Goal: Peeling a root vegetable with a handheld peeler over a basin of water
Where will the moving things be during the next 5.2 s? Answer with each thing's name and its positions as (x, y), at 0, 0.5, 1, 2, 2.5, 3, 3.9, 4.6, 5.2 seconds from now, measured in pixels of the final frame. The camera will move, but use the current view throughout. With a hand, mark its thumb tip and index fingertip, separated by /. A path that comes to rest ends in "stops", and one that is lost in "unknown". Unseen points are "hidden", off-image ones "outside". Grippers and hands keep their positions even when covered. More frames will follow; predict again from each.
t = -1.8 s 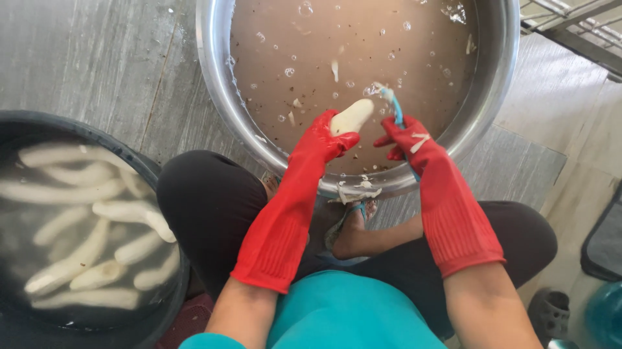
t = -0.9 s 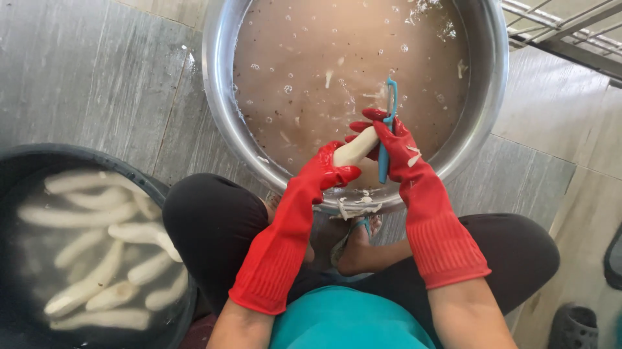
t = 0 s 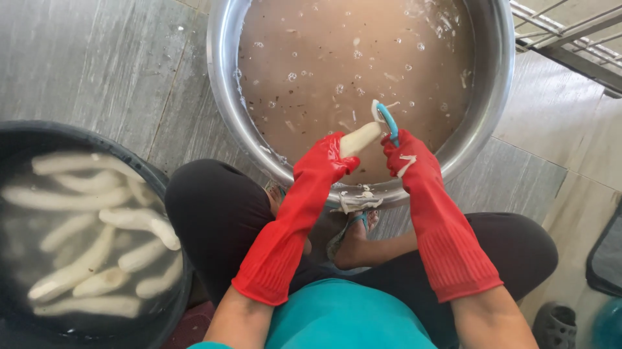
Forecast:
peeled white root vegetable: (358, 140) (356, 134) (358, 136) (356, 140) (347, 130) (337, 156) (375, 162) (373, 135) (348, 155)
blue handheld peeler: (393, 131) (371, 137) (393, 136) (386, 140) (391, 146) (398, 137) (406, 153) (417, 148) (378, 142)
left hand: (355, 156)/(346, 142) (352, 153)/(342, 138) (369, 157)/(361, 143) (374, 153)/(359, 130) (367, 144)/(345, 120) (352, 142)/(340, 148) (322, 140)/(307, 130) (345, 124)/(349, 113) (339, 128)/(352, 125)
right hand: (384, 145)/(383, 145) (370, 152)/(373, 151) (377, 132)/(373, 130) (377, 152)/(374, 157) (384, 166)/(383, 166) (379, 136)/(382, 127) (400, 137)/(396, 127) (406, 133)/(411, 121) (366, 151)/(376, 151)

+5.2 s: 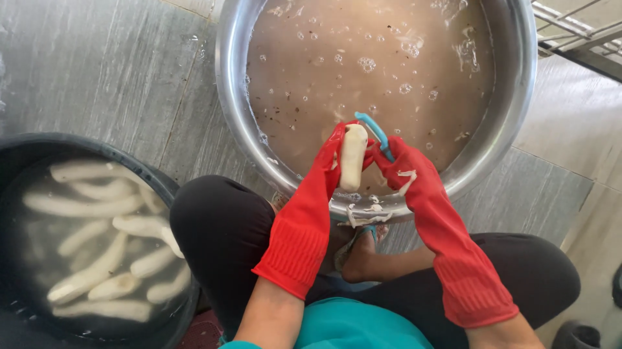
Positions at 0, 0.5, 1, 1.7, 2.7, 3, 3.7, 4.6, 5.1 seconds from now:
peeled white root vegetable: (353, 157) (354, 165) (360, 160) (361, 151) (370, 144) (366, 141) (365, 139) (359, 136) (354, 125)
blue handheld peeler: (383, 143) (380, 147) (399, 139) (377, 150) (398, 137) (405, 138) (388, 137) (389, 140) (398, 146)
left hand: (343, 130)/(357, 127) (353, 126)/(364, 145) (376, 150)/(366, 124) (374, 156)/(363, 126) (382, 160)/(372, 118) (385, 157)/(374, 122) (373, 151)/(366, 120) (372, 139)/(370, 127) (373, 137)/(351, 107)
right hand: (370, 154)/(381, 153) (380, 153)/(382, 157) (387, 148)/(388, 152) (373, 161)/(388, 153) (388, 146)/(389, 152) (396, 149)/(399, 147) (384, 151)/(399, 145) (377, 150)/(386, 157) (384, 161)/(391, 167)

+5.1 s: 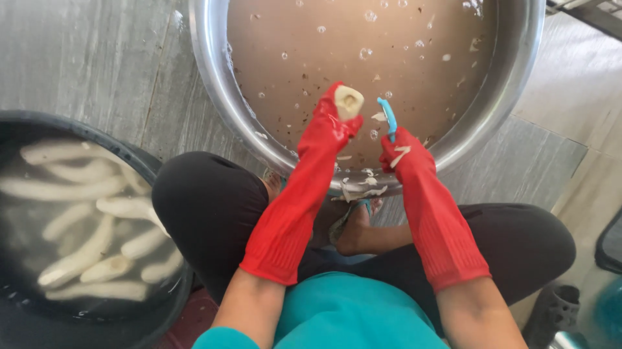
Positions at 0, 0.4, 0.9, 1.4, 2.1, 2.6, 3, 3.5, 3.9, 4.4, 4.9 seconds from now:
peeled white root vegetable: (347, 103) (326, 128) (352, 145) (351, 116) (332, 102) (342, 94) (337, 97) (339, 98) (341, 95) (340, 93) (334, 87)
blue handheld peeler: (392, 126) (395, 141) (387, 122) (397, 111) (394, 133) (392, 143) (384, 164) (404, 167) (388, 154) (399, 172) (402, 140)
left hand: (367, 116)/(344, 84) (336, 135)/(328, 128) (359, 113)/(356, 144) (331, 88)/(326, 90) (341, 102)/(331, 92) (353, 72)/(348, 66) (340, 86)/(343, 86) (356, 91)/(347, 89) (354, 88)/(343, 84) (366, 88)/(356, 91) (338, 65)/(341, 74)
right hand: (378, 142)/(384, 147) (373, 154)/(397, 150) (373, 116)/(369, 113) (383, 108)/(378, 96) (390, 142)/(390, 138) (387, 147)/(395, 153) (375, 148)/(367, 145) (389, 152)/(376, 158) (385, 159)/(376, 157) (387, 150)/(366, 161) (391, 149)/(383, 137)

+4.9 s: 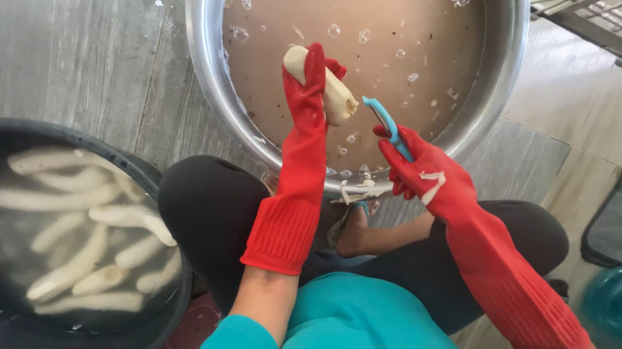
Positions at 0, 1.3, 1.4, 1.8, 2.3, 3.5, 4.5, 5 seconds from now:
peeled white root vegetable: (324, 86) (336, 96) (337, 97) (341, 100) (341, 98) (339, 102) (317, 109) (320, 103)
blue handheld peeler: (395, 138) (402, 138) (402, 140) (398, 143) (389, 158) (384, 168) (379, 116) (380, 155)
left hand: (327, 65)/(330, 74) (332, 61)/(332, 66) (333, 61)/(335, 68) (341, 62)/(344, 74) (343, 72)/(343, 75) (344, 71)/(338, 79) (334, 105)/(311, 102) (305, 70)/(305, 74)
right hand: (384, 146)/(375, 135) (407, 150)/(409, 128) (403, 151)/(405, 128) (406, 151)/(413, 138) (380, 170)/(377, 156) (375, 164)/(366, 174) (369, 132)/(375, 121) (384, 166)/(372, 154)

